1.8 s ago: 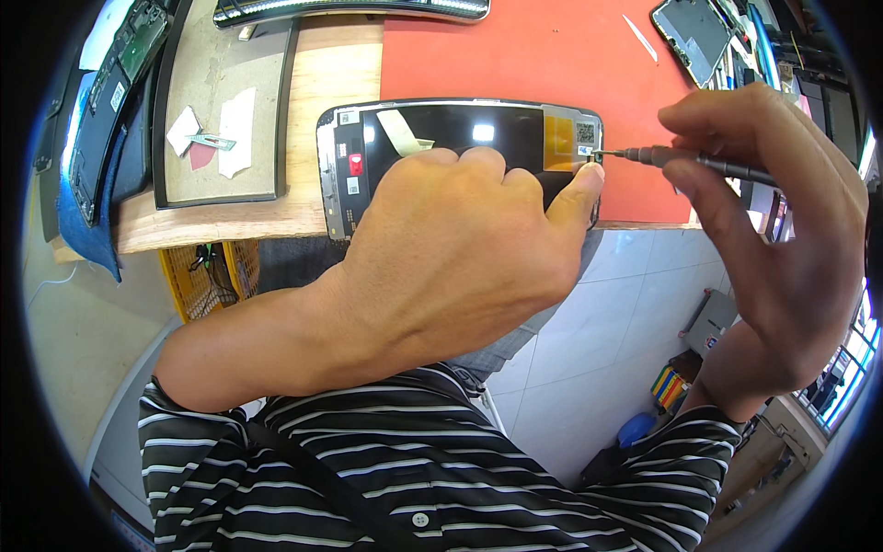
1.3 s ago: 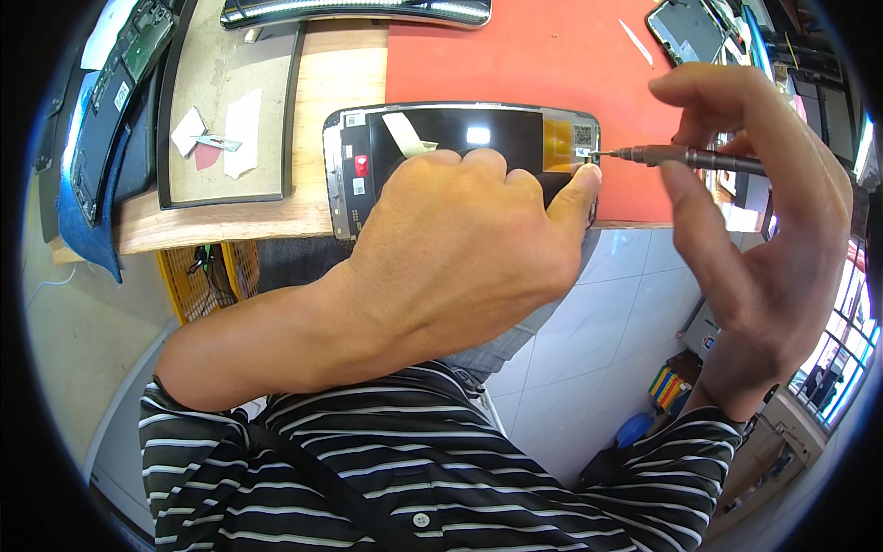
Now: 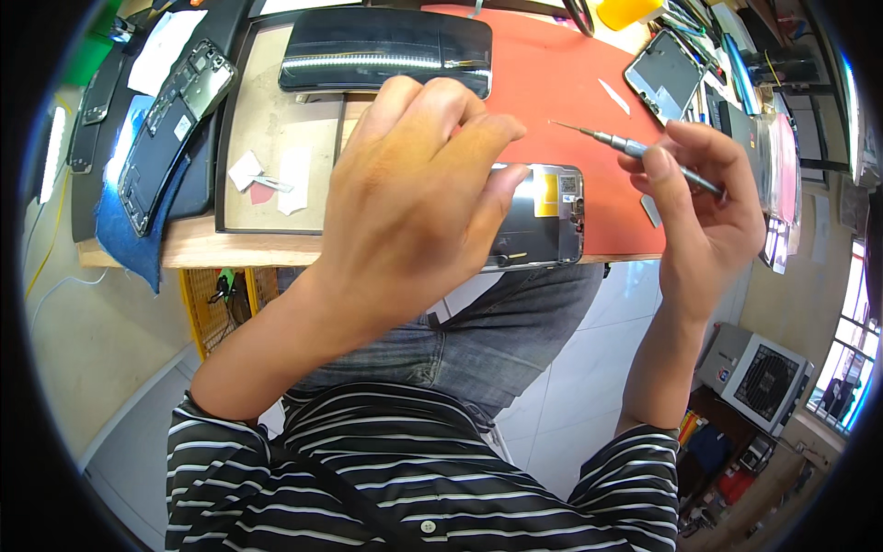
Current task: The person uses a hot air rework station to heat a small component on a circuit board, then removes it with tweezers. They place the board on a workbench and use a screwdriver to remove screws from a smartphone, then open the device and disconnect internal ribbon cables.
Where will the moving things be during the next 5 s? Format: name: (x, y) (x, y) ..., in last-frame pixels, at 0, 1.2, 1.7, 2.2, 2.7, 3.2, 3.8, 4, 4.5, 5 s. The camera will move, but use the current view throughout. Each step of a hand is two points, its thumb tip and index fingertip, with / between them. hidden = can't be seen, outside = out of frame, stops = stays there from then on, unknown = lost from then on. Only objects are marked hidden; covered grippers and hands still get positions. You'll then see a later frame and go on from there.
silver precision screwdriver: (643, 152) (641, 203) (640, 207) (662, 211) (664, 220) (659, 211) (638, 204) (639, 203) (647, 198) (669, 236)
left hand: (501, 173)/(514, 139) (514, 175)/(509, 168) (515, 180)/(514, 171) (502, 188)/(510, 172) (503, 200)/(512, 189) (506, 197)/(517, 185) (524, 205)/(532, 195) (535, 206)/(535, 198) (535, 207)/(546, 197) (531, 209)/(536, 197)
right hand: (649, 151)/(667, 124) (645, 209)/(681, 166) (643, 214)/(683, 167) (668, 213)/(700, 168) (660, 219)/(676, 171) (655, 210)/(662, 159) (648, 196)/(646, 160) (654, 195)/(646, 153) (640, 202)/(635, 143) (674, 243)/(708, 177)

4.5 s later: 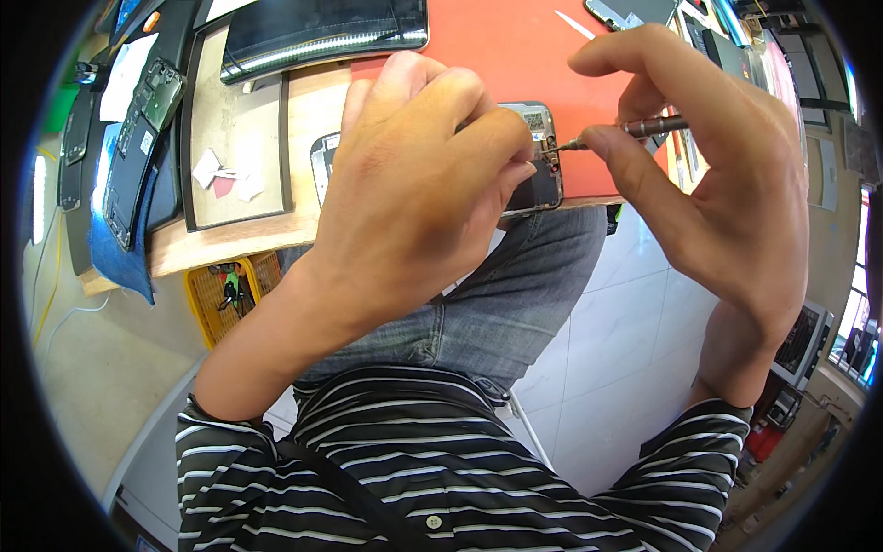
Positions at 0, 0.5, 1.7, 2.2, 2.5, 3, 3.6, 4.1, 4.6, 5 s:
silver precision screwdriver: (624, 132) (657, 174) (674, 177) (651, 161) (644, 158) (633, 163) (627, 142) (603, 141) (751, 91) hidden
left hand: (502, 163)/(508, 148) (498, 164)/(496, 149) (510, 172)/(513, 145) (515, 226)/(528, 171) (520, 240)/(538, 179) (522, 245)/(537, 179) (520, 268)/(530, 184) (504, 244)/(524, 157) (442, 199)/(463, 73) (441, 173)/(500, 43)
right hand: (617, 138)/(597, 69) (665, 181)/(693, 98) (682, 191)/(703, 111) (658, 171)/(652, 97) (651, 171)/(640, 97) (642, 162)/(616, 114) (630, 146)/(611, 97) (604, 137)/(601, 102) (739, 85)/(741, 72) (659, 87)/(669, 63)

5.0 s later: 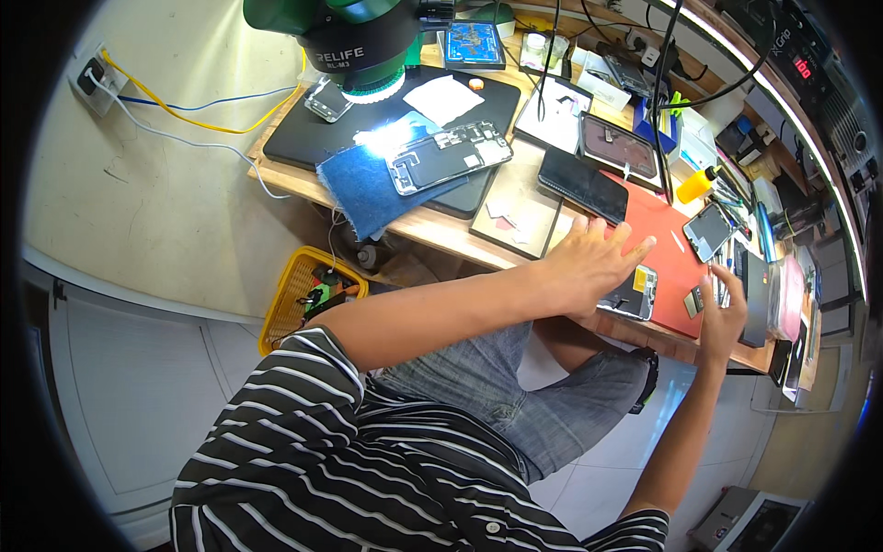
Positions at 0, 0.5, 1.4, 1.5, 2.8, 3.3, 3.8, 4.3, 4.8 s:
phone display panel with orange patch: (618, 286) (632, 307) (783, 365) (777, 354) (646, 238) (643, 236) (649, 246) (654, 256) (656, 257)
open smartphone body with exposed internals: (447, 157) (447, 157) (479, 160) (561, 212) (621, 297) (618, 299) (625, 294) stops
strip of beige masking tape: hidden (616, 285) (800, 361) (795, 348) (629, 231) (628, 229) (630, 243) (632, 258) (633, 260)
left hand: (589, 294)/(647, 238) (551, 286)/(598, 184) (437, 196)/(439, 96) (498, 244)/(512, 143) (619, 247)/(628, 217) (615, 244)/(623, 215) (614, 254)/(627, 230) (615, 261)/(628, 247) (618, 261)/(632, 245)
right hand: (708, 283)/(717, 270) (672, 320)/(671, 311) (776, 397)/(786, 376) (775, 389)/(789, 367) (636, 299)/(641, 296) (636, 293)/(644, 290) (664, 293)/(664, 283) (661, 315)/(656, 283) (657, 322)/(650, 288)

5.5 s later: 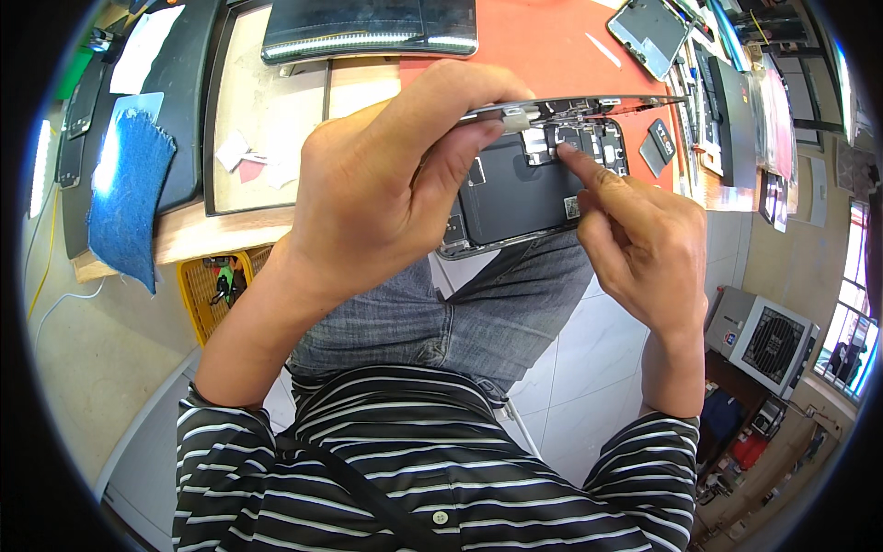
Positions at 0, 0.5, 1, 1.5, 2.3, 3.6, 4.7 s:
phone display panel with orange patch: (563, 110) (563, 108) (558, 113) (553, 108) (547, 101) (556, 110) (549, 80)
open smartphone body with exposed internals: (530, 188) (530, 188) (529, 189) (526, 188) (521, 189) (524, 189) (513, 180)
strip of beige masking tape: (515, 120) (516, 118) (513, 123) (513, 112) (508, 96) (522, 113) (511, 79)
left hand: (483, 130)/(502, 91) (485, 130)/(503, 88) (478, 132)/(494, 91) (483, 123)/(501, 83) (481, 116)/(498, 67) (485, 129)/(505, 87) (477, 101)/(473, 57)
right hand: (600, 203)/(572, 148) (608, 195)/(576, 141) (604, 193)/(578, 157) (603, 194)/(573, 154) (598, 177)/(576, 152) (600, 193)/(572, 150) (523, 133)/(546, 109)

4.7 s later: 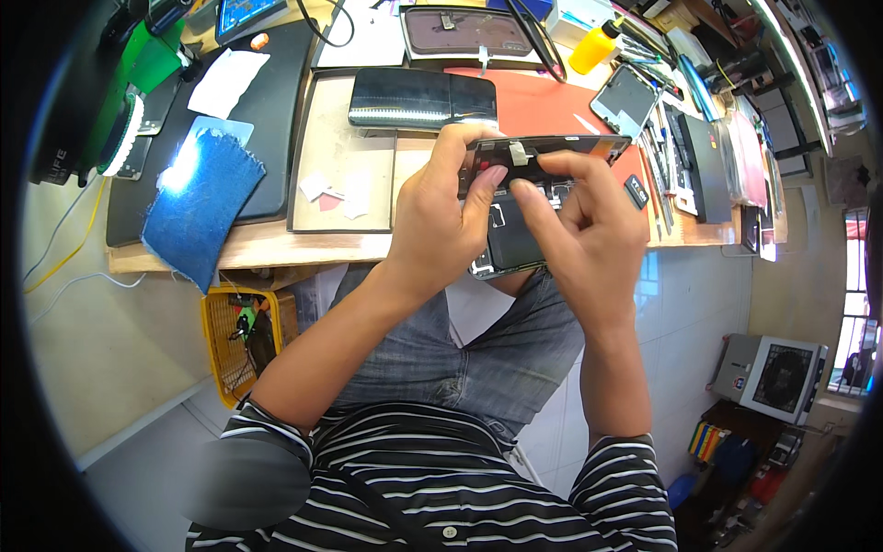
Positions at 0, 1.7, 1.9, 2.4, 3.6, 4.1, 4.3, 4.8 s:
phone display panel with orange patch: (545, 155) (539, 177) (540, 171) (537, 168) (537, 173) stops
strip of beige masking tape: (519, 155) (412, 279) (414, 273) (420, 273) (435, 284) (438, 273) (438, 276) (434, 286)
left hand: (495, 171)/(493, 139) (496, 199)/(492, 162) (497, 192)/(492, 150) (501, 185)/(496, 142) (505, 187)/(507, 156) (506, 178)/(506, 148) (505, 180)/(507, 149) (502, 194)/(508, 157)
right hand: (528, 193)/(543, 175) (604, 214)/(594, 204) (603, 208)/(593, 201) (607, 211)/(596, 201) (580, 214)/(589, 211) (605, 215)/(596, 198) stops

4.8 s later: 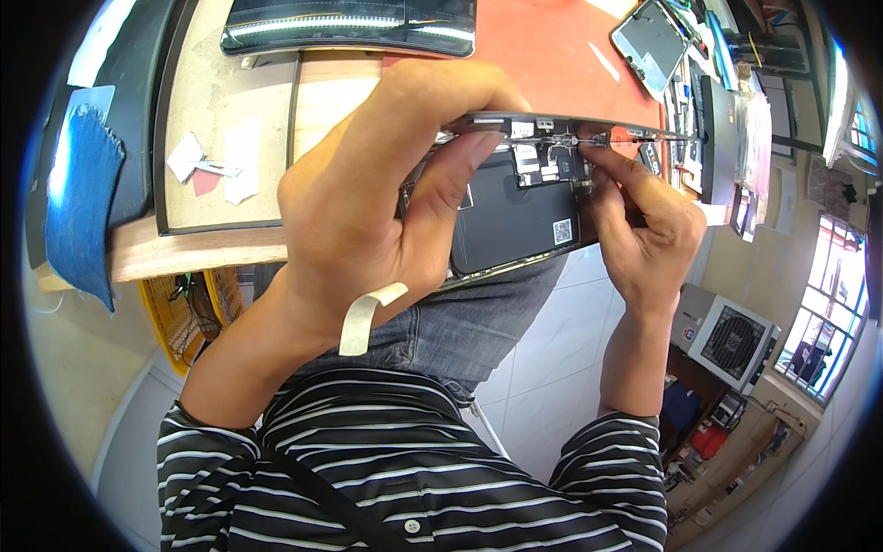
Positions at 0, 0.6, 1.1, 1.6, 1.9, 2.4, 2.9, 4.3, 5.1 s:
phone display panel with orange patch: (555, 128) (555, 125) (545, 120) (551, 120) (554, 111) (527, 158) (540, 190) (523, 195) (523, 188)
open smartphone body with exposed internals: (513, 211) (517, 213) (504, 213) (512, 213) (517, 193) (520, 205) (523, 222) stops
strip of beige masking tape: (364, 315) (369, 282) (363, 263) (353, 250) (305, 174) (377, 238) (348, 281) (354, 327) (348, 312)
left hand: (477, 150)/(497, 95) (489, 134)/(496, 84) (482, 127)/(482, 75) (474, 116)/(471, 66) (524, 104)/(506, 72) (530, 180)/(514, 128) (469, 244)/(522, 150) (455, 277)/(543, 134) (452, 267)/(533, 104)
right hand: (601, 181)/(591, 152) (595, 185)/(586, 147) (558, 209)/(535, 167) (562, 213)/(561, 176) (561, 233)/(581, 213) (565, 229)/(582, 222) (554, 232)/(573, 224) (543, 241)/(566, 242) (542, 233)/(565, 226)

